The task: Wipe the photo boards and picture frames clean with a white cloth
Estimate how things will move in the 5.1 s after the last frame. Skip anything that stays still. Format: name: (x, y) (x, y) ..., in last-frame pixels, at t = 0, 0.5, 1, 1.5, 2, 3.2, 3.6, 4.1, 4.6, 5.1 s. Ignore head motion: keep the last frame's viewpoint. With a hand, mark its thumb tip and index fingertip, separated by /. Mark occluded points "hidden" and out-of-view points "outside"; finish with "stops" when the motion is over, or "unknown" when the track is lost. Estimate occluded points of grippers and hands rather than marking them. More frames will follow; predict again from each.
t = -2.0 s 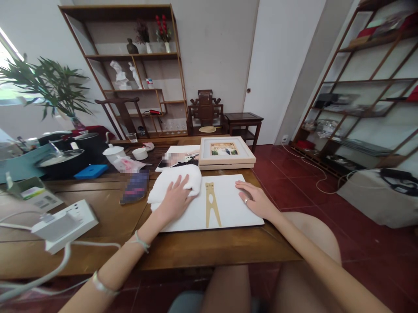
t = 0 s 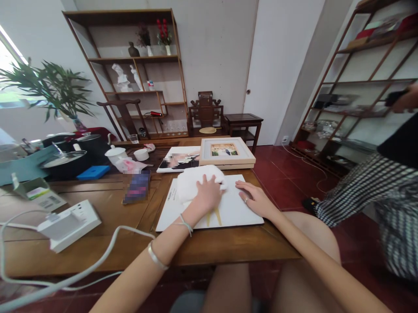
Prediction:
folded white cloth: (201, 183) (209, 207) (214, 199) (213, 192) (219, 215) (217, 203) (212, 183) (213, 199) (214, 212) (206, 183)
left hand: (222, 189)/(218, 190) (230, 228)/(232, 223) (234, 210)/(234, 205) (235, 206)/(233, 200) (241, 226)/(241, 223) (239, 223)/(239, 218) (232, 197)/(232, 193) (231, 216)/(234, 211) (232, 228)/(235, 226) (225, 193)/(224, 191)

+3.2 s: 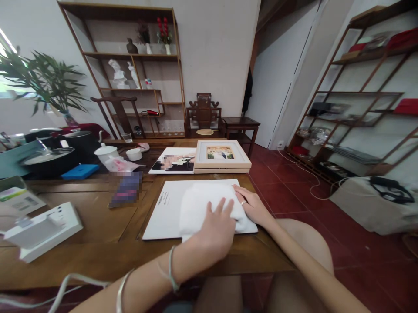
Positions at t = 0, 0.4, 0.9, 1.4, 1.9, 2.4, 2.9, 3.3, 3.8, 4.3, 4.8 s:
folded white cloth: (210, 209) (207, 187) (206, 204) (207, 218) (200, 186) (200, 219) (191, 192) (195, 200) (181, 201) (175, 195) (160, 222)
left hand: (232, 231)/(232, 225) (226, 203)/(226, 198) (224, 222)/(227, 218) (224, 235)/(228, 234) (219, 198)/(218, 196) (219, 240)/(221, 237) (208, 209)/(210, 208) (212, 217)/(215, 215) (198, 215)/(201, 216) (193, 207)/(195, 209) (176, 241)/(185, 241)

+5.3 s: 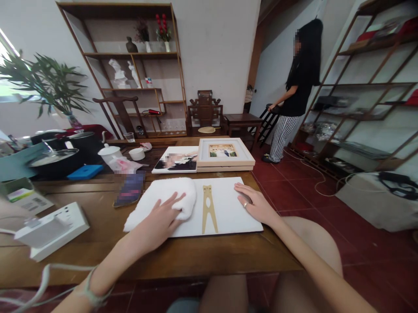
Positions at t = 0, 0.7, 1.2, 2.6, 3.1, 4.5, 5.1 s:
folded white cloth: (163, 203) (167, 194) (189, 187) (216, 213) (215, 185) (214, 220) (216, 229)
left hand: (181, 218)/(182, 223) (187, 199)/(186, 202) (213, 189)/(208, 198) (238, 231)/(241, 224) (239, 196)/(237, 193) (233, 244)/(235, 237) (238, 248)/(237, 243)
right hand: (239, 197)/(232, 188) (239, 197)/(232, 189) (239, 197)/(232, 189) (243, 196)/(232, 188) (246, 190)/(239, 179) (241, 196)/(233, 188) (241, 196)/(233, 188)

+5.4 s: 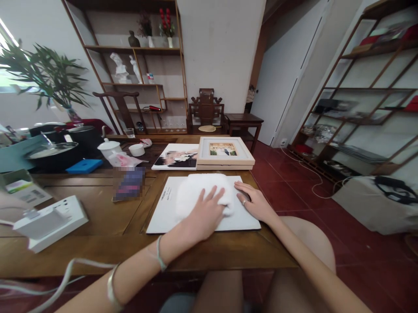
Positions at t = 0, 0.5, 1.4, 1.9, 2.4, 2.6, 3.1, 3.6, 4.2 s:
folded white cloth: (204, 197) (206, 229) (183, 215) (169, 215) (165, 193) (168, 187) (169, 194) (217, 187) (188, 225)
left hand: (222, 213)/(222, 211) (230, 250)/(228, 245) (199, 234)/(202, 238) (185, 232)/(188, 237) (188, 208)/(181, 209) (186, 201)/(183, 204) (188, 208)/(187, 208) (236, 202)/(236, 198) (185, 239)/(206, 214)
right hand: (238, 195)/(232, 186) (238, 195)/(232, 187) (238, 195)/(231, 186) (238, 195)/(231, 186) (238, 195)/(231, 186) (238, 195)/(231, 186) (238, 195)/(231, 187) (249, 184)/(242, 178) (241, 196)/(233, 190)

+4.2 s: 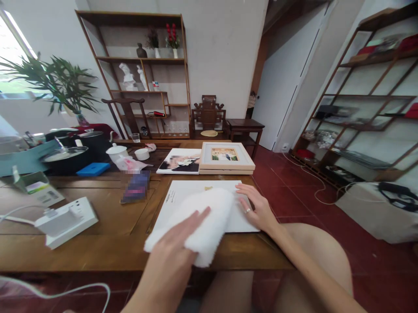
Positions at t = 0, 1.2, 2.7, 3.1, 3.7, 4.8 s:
folded white cloth: (193, 224) (144, 226) hidden hidden (153, 226) (153, 226)
dark bridal photo board with white back and gold stand: (207, 206) hidden hidden hidden (142, 215) (164, 180)
white photo board with couple portrait: (180, 161) (180, 161) (180, 161) (180, 161) (179, 155) (169, 158)
left hand: (190, 238)/(209, 215) (143, 249)/(159, 243) unknown

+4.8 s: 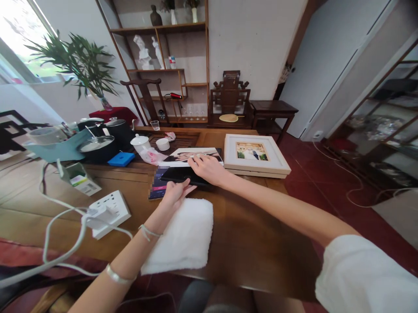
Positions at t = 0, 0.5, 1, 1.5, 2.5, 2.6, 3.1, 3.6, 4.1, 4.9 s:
dark bridal photo board with white back and gold stand: (186, 177) (195, 174) (198, 170) (199, 171) hidden hidden hidden hidden hidden hidden
white photo board with couple portrait: (193, 156) (198, 159) (200, 154) stops
light wooden picture frame with wedding photo: (253, 152) (253, 152) (253, 152) (253, 152) (254, 150) (253, 150) (263, 149) (275, 216) (285, 235) (288, 267)
left hand: (190, 179)/(183, 179) (192, 171)/(194, 167) (193, 164)/(194, 165) (194, 162)/(195, 163) (224, 154)/(217, 160) (228, 154)/(218, 156) (233, 156)/(224, 159) (225, 223)/(216, 237) (229, 247)/(225, 243) (185, 253)/(187, 264)
right hand: (196, 165)/(189, 161) (201, 174)/(194, 169) (200, 172)/(196, 165) (229, 163)/(227, 155) (278, 157)/(284, 157) (276, 159)/(283, 161) (295, 160)/(296, 164) (320, 244)/(324, 255) (316, 235)/(314, 237) (293, 228)/(285, 208)

